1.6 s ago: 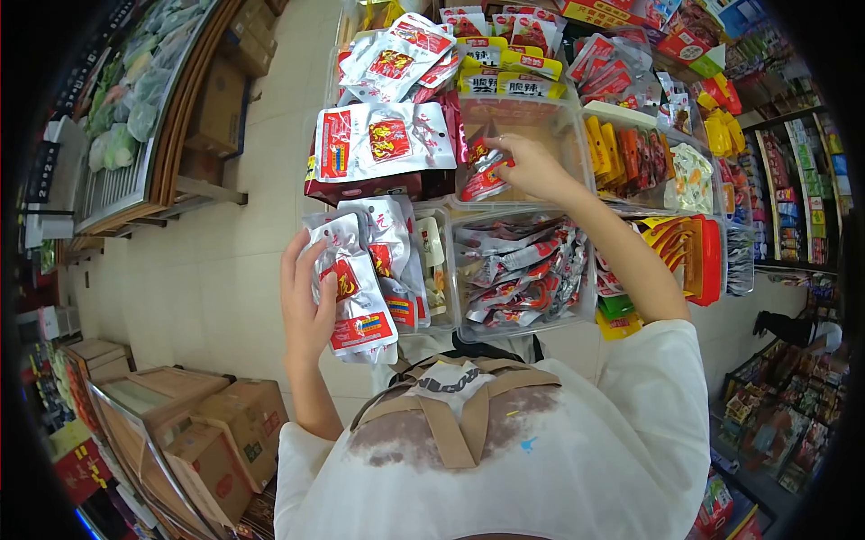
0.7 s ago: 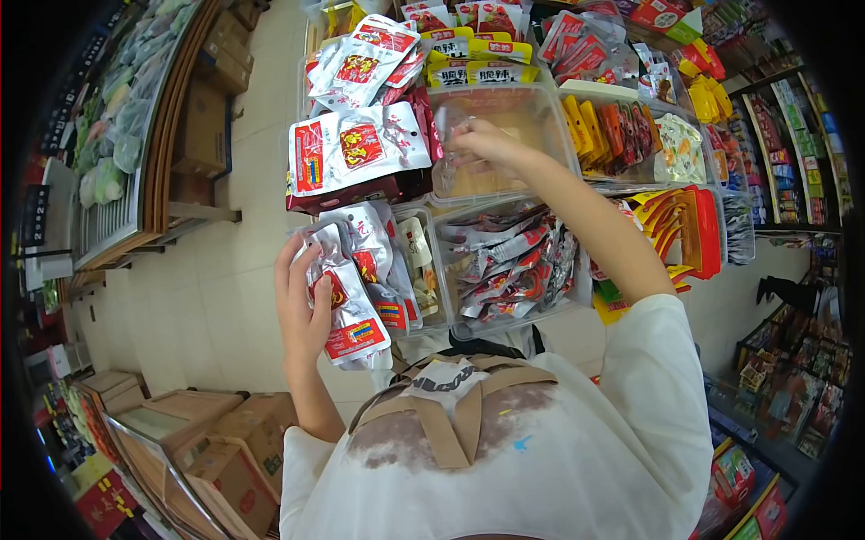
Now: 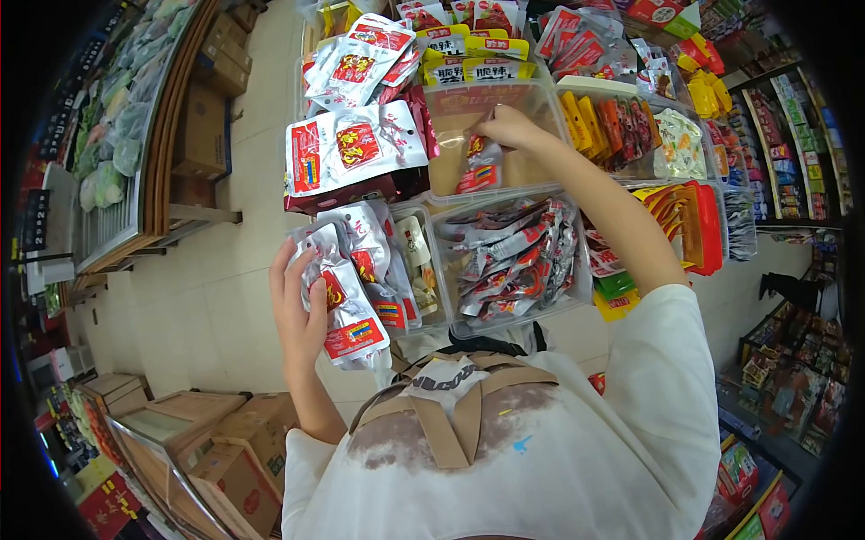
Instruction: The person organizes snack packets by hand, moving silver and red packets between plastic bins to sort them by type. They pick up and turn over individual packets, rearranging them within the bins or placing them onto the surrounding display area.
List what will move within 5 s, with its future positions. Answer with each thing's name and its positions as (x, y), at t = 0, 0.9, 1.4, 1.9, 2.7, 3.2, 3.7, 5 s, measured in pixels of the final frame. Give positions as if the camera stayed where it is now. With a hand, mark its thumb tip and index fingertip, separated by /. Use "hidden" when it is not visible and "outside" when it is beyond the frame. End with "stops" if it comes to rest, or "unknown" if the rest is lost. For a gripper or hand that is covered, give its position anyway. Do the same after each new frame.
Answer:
silver and red snack packet: (481, 158) (518, 152) (522, 148) (516, 141) (526, 133) (524, 146) (524, 130) hidden
silver and red snack packet: (355, 146) (355, 146) (355, 146) (355, 146) (355, 146) (355, 146) (355, 146) (523, 141)
right hand: (473, 130)/(483, 135) (496, 128)/(504, 106) (502, 125)/(507, 107) (516, 145)/(508, 133) (517, 163)/(511, 147) (517, 149)/(512, 138) (530, 163)/(528, 144) (523, 144)/(509, 117)

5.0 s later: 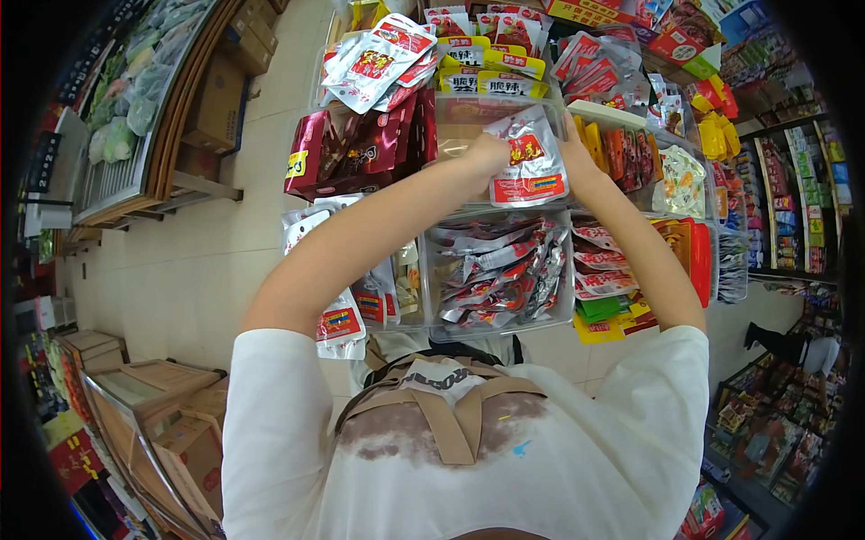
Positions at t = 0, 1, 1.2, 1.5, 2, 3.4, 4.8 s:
left hand: (509, 156)/(518, 145) (552, 161)/(554, 155) (544, 160)/(549, 160) (530, 175)/(531, 172) (528, 195)/(532, 181) (323, 295)/(288, 249) (525, 153)/(520, 143)
right hand: (525, 161)/(515, 133) (549, 148)/(541, 139) (542, 141)/(533, 134) (535, 162)/(530, 147) (521, 177)/(517, 156) (532, 187)/(523, 162) (525, 167)/(516, 134)

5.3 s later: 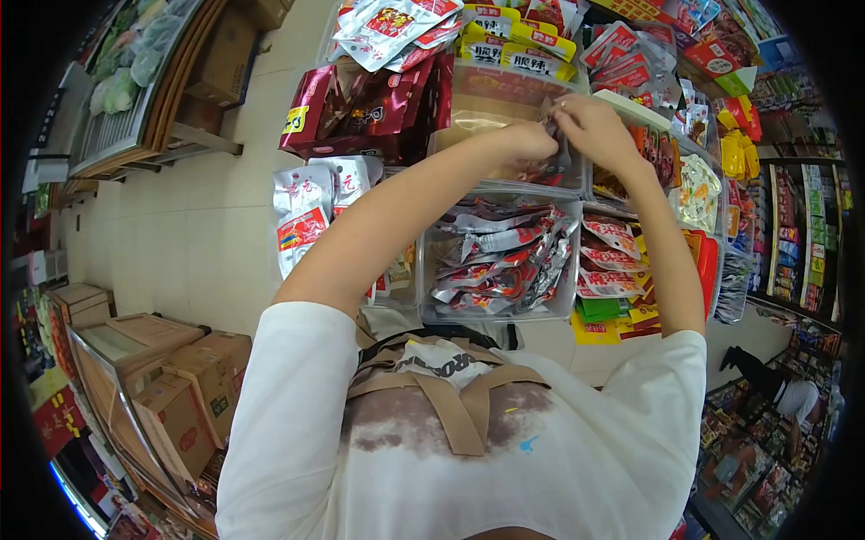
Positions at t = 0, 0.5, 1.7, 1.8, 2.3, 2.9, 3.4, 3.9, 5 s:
silver and red snack packet: (303, 246) (303, 246) (303, 246) (303, 246) (303, 246) (303, 246) (303, 246) (303, 246) (305, 273)
left hand: (562, 148)/(548, 149) (568, 144)/(555, 151) (573, 176)/(561, 184) (572, 175)/(561, 185) (574, 177)/(575, 170) (383, 328)/(410, 277) (267, 270)/(273, 246) (264, 272)/(267, 251) (332, 307)/(298, 248)
right hand: (560, 117)/(558, 111) (567, 99)/(557, 99) (541, 134)/(533, 125) (533, 132)/(524, 123) (537, 151)/(533, 142) (535, 165)/(532, 133) (538, 166)/(529, 131) (533, 167)/(527, 136) (535, 164)/(527, 145)

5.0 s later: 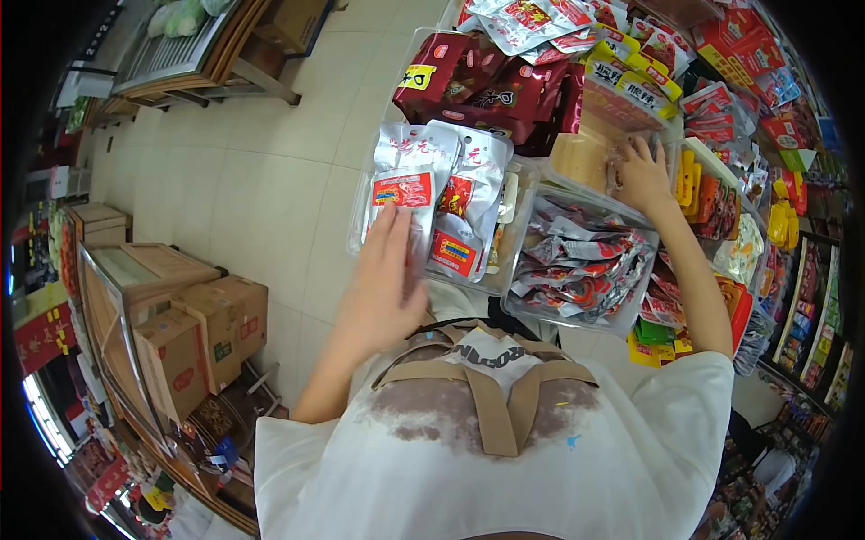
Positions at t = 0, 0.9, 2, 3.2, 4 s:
silver and red snack packet: (399, 236) (544, 96) hidden (579, 168) (620, 169)
left hand: (422, 278)/(406, 208) (376, 130)/(474, 8) (608, 138)/(600, 129) (604, 166)/(592, 161) (634, 190)/(633, 198)
right hand: (621, 187)/(617, 167) (624, 175)/(624, 164) (626, 178)/(631, 153) (635, 177)/(640, 162) (640, 166)/(638, 156)

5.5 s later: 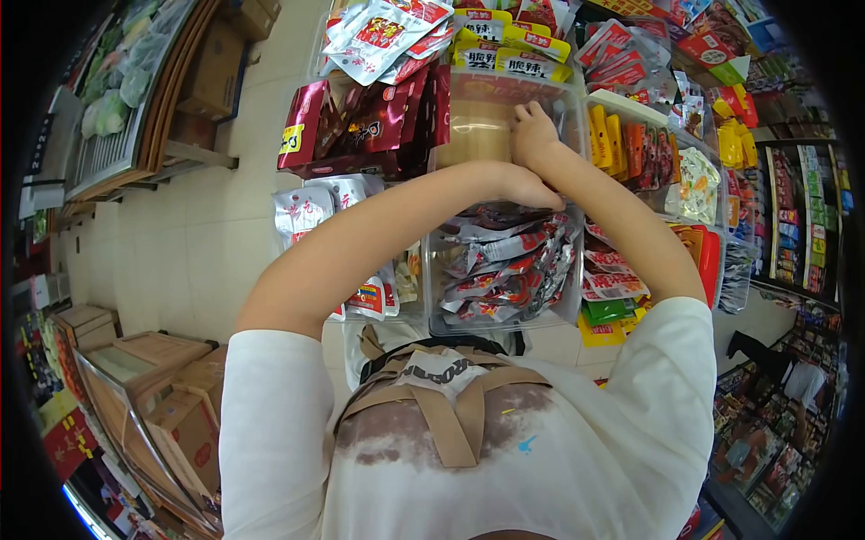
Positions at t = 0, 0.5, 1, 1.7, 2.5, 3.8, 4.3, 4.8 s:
silver and red snack packet: hidden hidden hidden (520, 134) (512, 152) (519, 154) hidden hidden
silver and red snack packet: (308, 240) (308, 240) (308, 240) (308, 240) (308, 240) (254, 235) (432, 169) (535, 147)
left hand: (566, 208)/(563, 192) (554, 220)/(553, 192) (552, 220)/(550, 182) (556, 220)/(553, 185) (278, 264)/(268, 238) (219, 258)/(221, 225) (529, 118)/(522, 109) (536, 147)/(525, 155)
right hand: (516, 151)/(521, 137) (506, 141)/(512, 136) (497, 140)/(497, 137) (521, 156)/(520, 153) (520, 159)/(518, 153) (529, 162)/(529, 149) (520, 161)/(499, 128) (555, 131)/(551, 118)

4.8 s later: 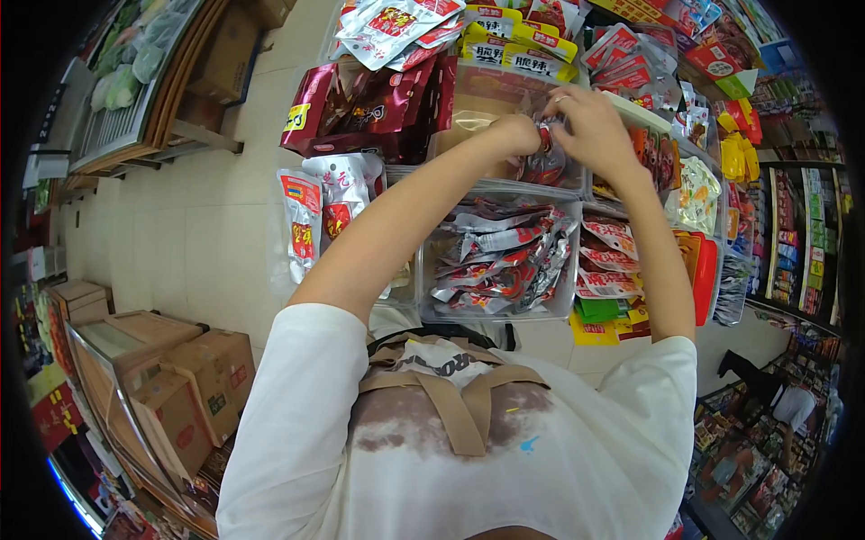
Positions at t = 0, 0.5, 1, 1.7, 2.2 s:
left hand: (537, 144)/(526, 151) (538, 136)/(543, 131) (530, 158)/(536, 163) (267, 197)/(258, 165) (323, 242)/(296, 203)
right hand: (557, 126)/(554, 114) (552, 102)/(547, 96) (522, 137)/(522, 131) (525, 151)/(526, 143) (526, 155)/(525, 145)

